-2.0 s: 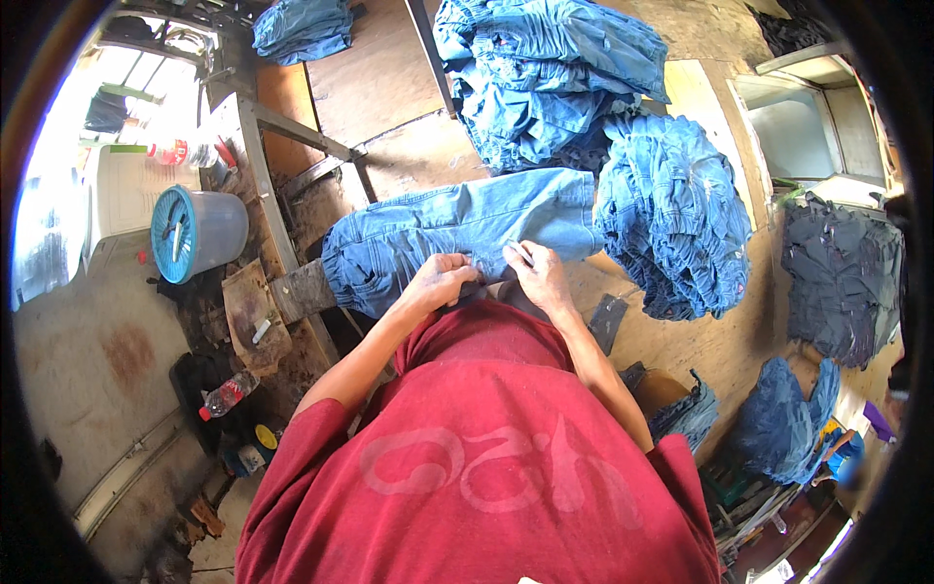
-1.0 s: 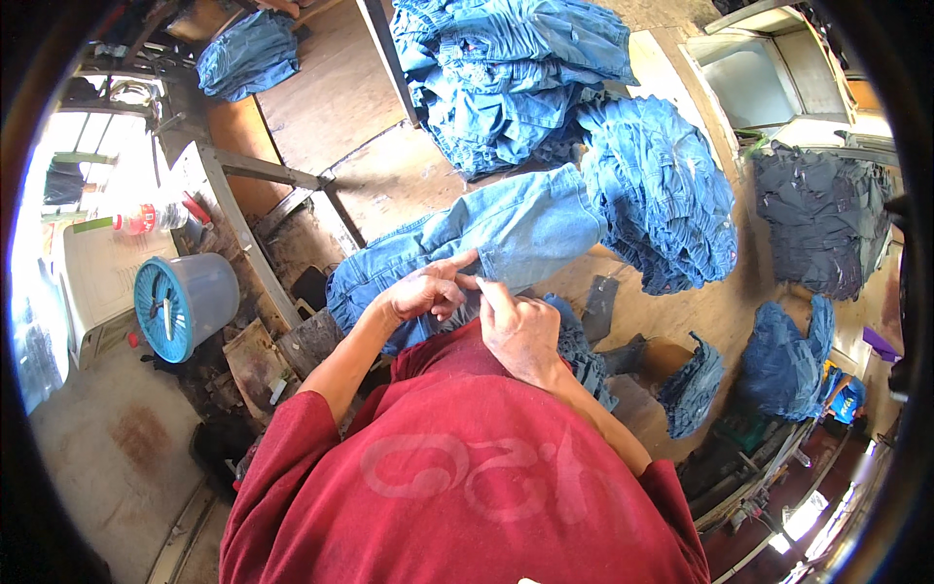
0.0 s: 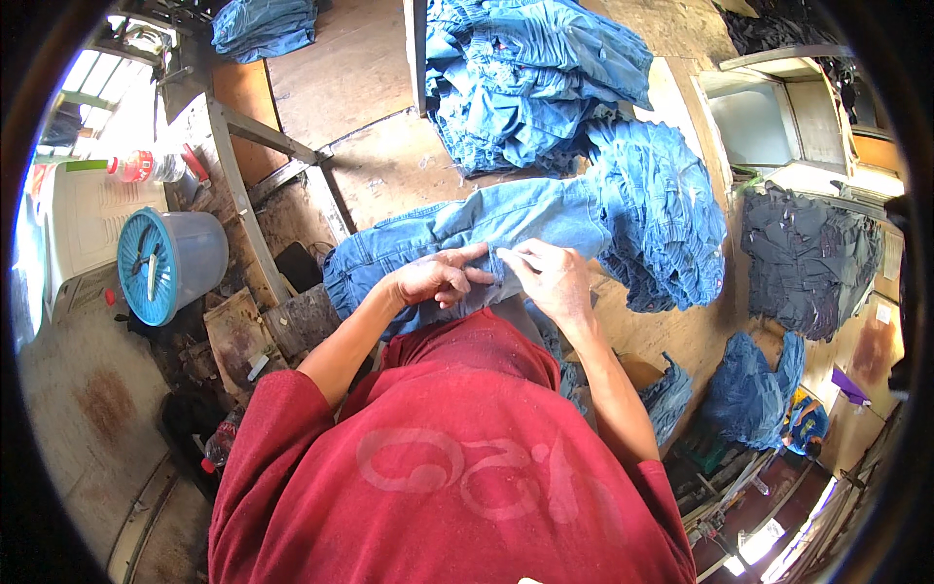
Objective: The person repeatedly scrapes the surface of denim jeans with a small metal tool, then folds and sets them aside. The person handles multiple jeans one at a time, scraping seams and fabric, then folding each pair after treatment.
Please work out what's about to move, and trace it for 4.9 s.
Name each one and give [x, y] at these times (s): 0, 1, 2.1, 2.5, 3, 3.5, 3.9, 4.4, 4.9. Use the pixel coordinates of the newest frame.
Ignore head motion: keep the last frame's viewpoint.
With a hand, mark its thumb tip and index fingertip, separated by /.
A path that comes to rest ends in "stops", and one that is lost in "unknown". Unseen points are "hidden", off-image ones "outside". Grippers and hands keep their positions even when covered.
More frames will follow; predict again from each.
blue denim jeans with red triangle patch: [460, 234] [470, 238] [470, 250] [462, 252] [549, 219] [542, 180] [494, 223] [458, 260] [431, 268]
small metal scraping tool: [506, 254] [523, 274] [569, 261] hidden hidden hidden hidden hidden [569, 272]
left hand: [460, 292]/[488, 250] [471, 299]/[475, 257] [411, 251]/[419, 239] [315, 199]/[320, 196] [521, 298]/[519, 290] [477, 175]/[496, 165] [372, 214]/[390, 200] [391, 346]/[377, 326] [458, 202]/[439, 191]
right hand: [514, 249]/[526, 262] [524, 283]/[522, 270] [558, 266]/[567, 251] [584, 247]/[594, 259] [664, 147]/[657, 162] [566, 262]/[585, 253] [514, 324]/[519, 314] [535, 275]/[549, 267] [547, 266]/[569, 259]

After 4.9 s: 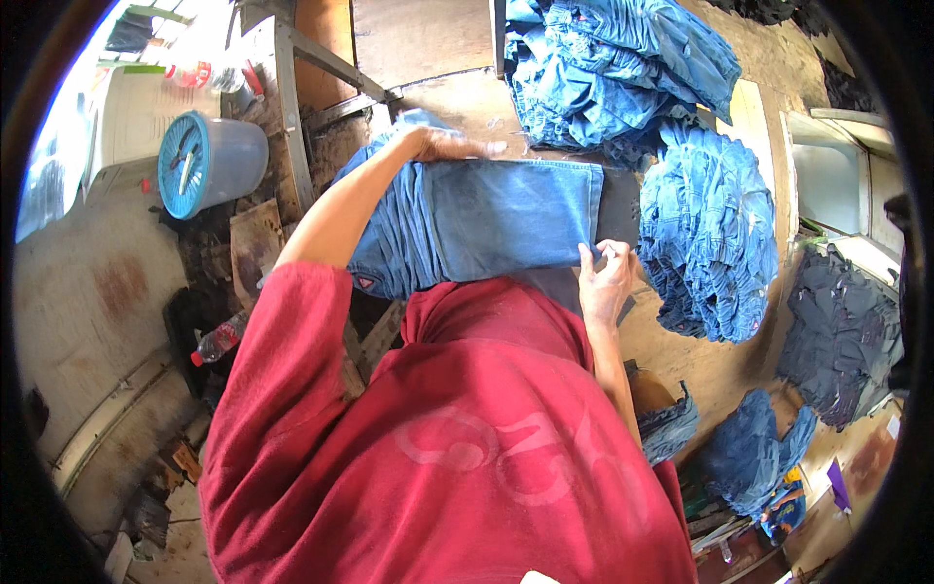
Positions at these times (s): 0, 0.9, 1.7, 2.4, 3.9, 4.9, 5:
blue denim jeans with red triangle patch: [460, 219] [481, 216] stops
small metal scraping tool: [601, 260] [530, 200] [611, 215] [521, 203] [524, 229] [527, 226] [528, 237]
left hand: [501, 158]/[488, 146] [564, 144]/[546, 143] [558, 137]/[560, 128] stops
right hand: [580, 247]/[604, 247] [530, 217]/[533, 198] [598, 225]/[609, 225] [523, 218]/[522, 206] [526, 246]/[526, 224] [528, 245]/[528, 229] [529, 249]/[531, 234]

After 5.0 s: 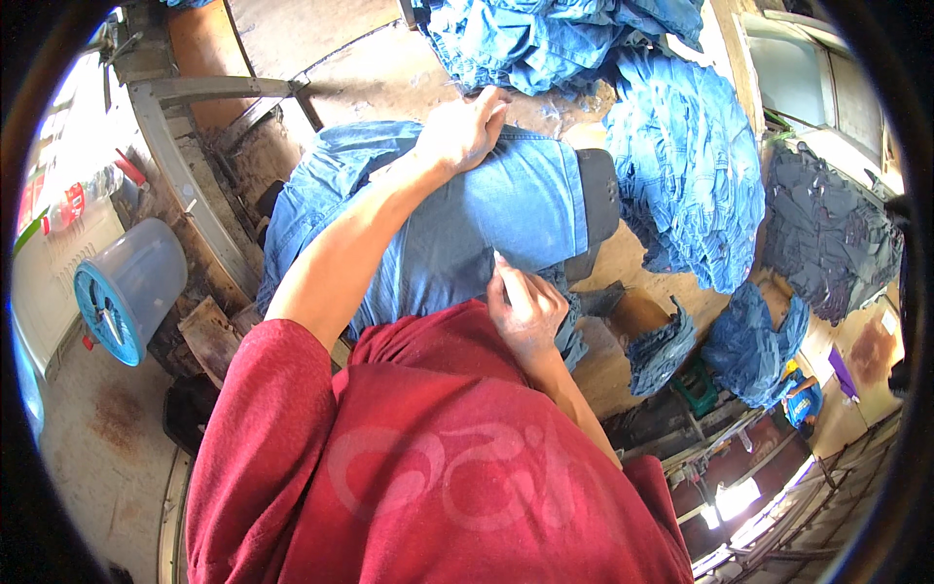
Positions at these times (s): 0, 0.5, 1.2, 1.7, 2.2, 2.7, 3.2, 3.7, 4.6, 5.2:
blue denim jeans with red triangle patch: [438, 234] [438, 235] [438, 235] [440, 235] [434, 236] [437, 236] [434, 233] [418, 220] [413, 250] [412, 253]
small metal scraping tool: [498, 255] [497, 254] [500, 246] [502, 248] [480, 211] [490, 241] [492, 269] [501, 253] [550, 252] [549, 259]
left hand: [504, 110]/[498, 99] [502, 111]/[498, 100] [502, 111]/[499, 100] [504, 110]/[501, 98] [504, 110]/[502, 98] [502, 114]/[501, 98] [505, 113]/[502, 98] [456, 281]/[469, 251] [509, 272]/[502, 252] [496, 259]/[493, 266]
right hand: [501, 268]/[500, 254] [501, 265]/[502, 252] [502, 261]/[502, 253] [505, 261]/[504, 252] [484, 230]/[480, 213] [498, 263]/[494, 250] [501, 287]/[497, 274] [498, 237]/[510, 233] [527, 244]/[530, 240] [524, 253]/[527, 251]

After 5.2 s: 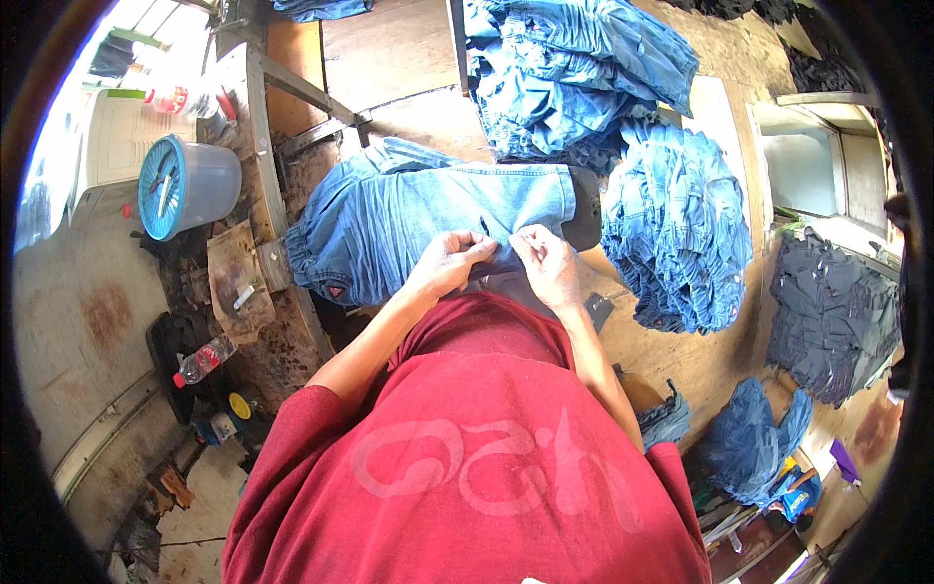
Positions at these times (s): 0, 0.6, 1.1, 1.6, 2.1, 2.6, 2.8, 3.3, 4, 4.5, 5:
small metal scraping tool: [534, 250] [539, 249] [524, 262] [531, 244] [529, 257] [523, 253] [523, 256] [523, 253] [527, 256] [544, 266] [521, 270]
left hand: [489, 242]/[486, 250] [476, 243]/[480, 253] [493, 248]/[492, 253] [487, 247]/[488, 255] [480, 254]/[481, 262] [480, 250]/[478, 258] [486, 253]/[486, 263] [476, 253]/[479, 266] [486, 254]/[485, 265] [480, 262]/[481, 271] [480, 259]/[482, 270]
right hand: [513, 238]/[516, 242] [517, 237]/[519, 241] [504, 257]/[507, 258] [503, 252]/[499, 254] [507, 254]/[508, 257] [498, 256]/[493, 263] [497, 256]/[494, 263] [501, 255]/[497, 261] [505, 245]/[515, 265] [523, 252]/[530, 264] [499, 265]/[498, 266]

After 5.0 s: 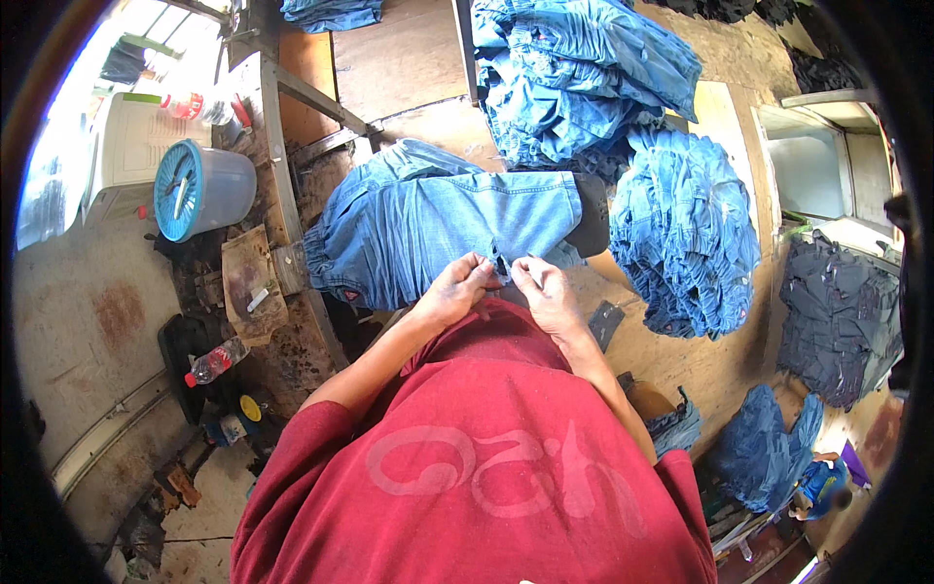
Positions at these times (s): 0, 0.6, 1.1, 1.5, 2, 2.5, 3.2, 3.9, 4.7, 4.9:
small metal scraping tool: [531, 273] [535, 272] [541, 267] [547, 267] [544, 269] [545, 270] [518, 255] [590, 262] [562, 249] [650, 222]
left hand: [491, 263]/[493, 275] [486, 263]/[488, 275] [500, 271]/[499, 276] [497, 267]/[497, 278] [502, 273]/[501, 282] [489, 281]/[496, 279] [457, 280]/[490, 228] [381, 174]/[368, 161] [313, 278]/[326, 267] [334, 242]/[333, 228]
right hand: [509, 268]/[509, 270] [513, 270]/[512, 278] [521, 263]/[531, 270] [526, 263]/[537, 279] [524, 265]/[539, 284] [524, 267]/[537, 279] [526, 254]/[533, 264] [580, 268]/[592, 267] [548, 248]/[569, 249] [606, 215]/[611, 226]

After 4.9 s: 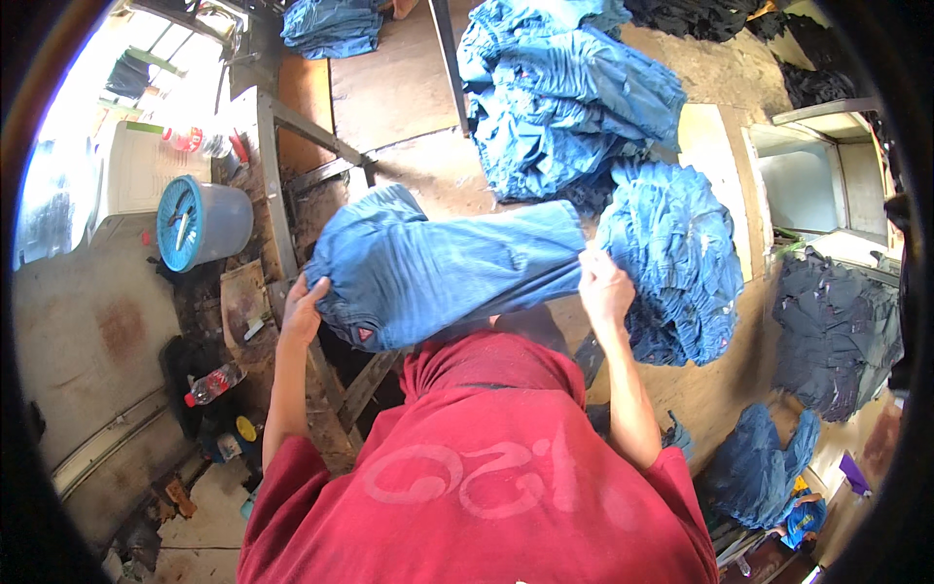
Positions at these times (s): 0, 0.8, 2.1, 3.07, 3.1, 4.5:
blue denim jeans with red triangle patch: [435, 270] [739, 64] [589, 83] stops
blue denim jeans with faded creases: hidden [703, 269] [672, 253] [462, 268] [461, 265] [434, 250]
small metal scraping tool: [623, 262] hidden [596, 265] [593, 292] [590, 292] [443, 256]
left hand: [325, 278]/[325, 264] outside [590, 178]/[601, 185] [343, 264]/[304, 240] [337, 263]/[295, 235] [461, 233]/[441, 220]

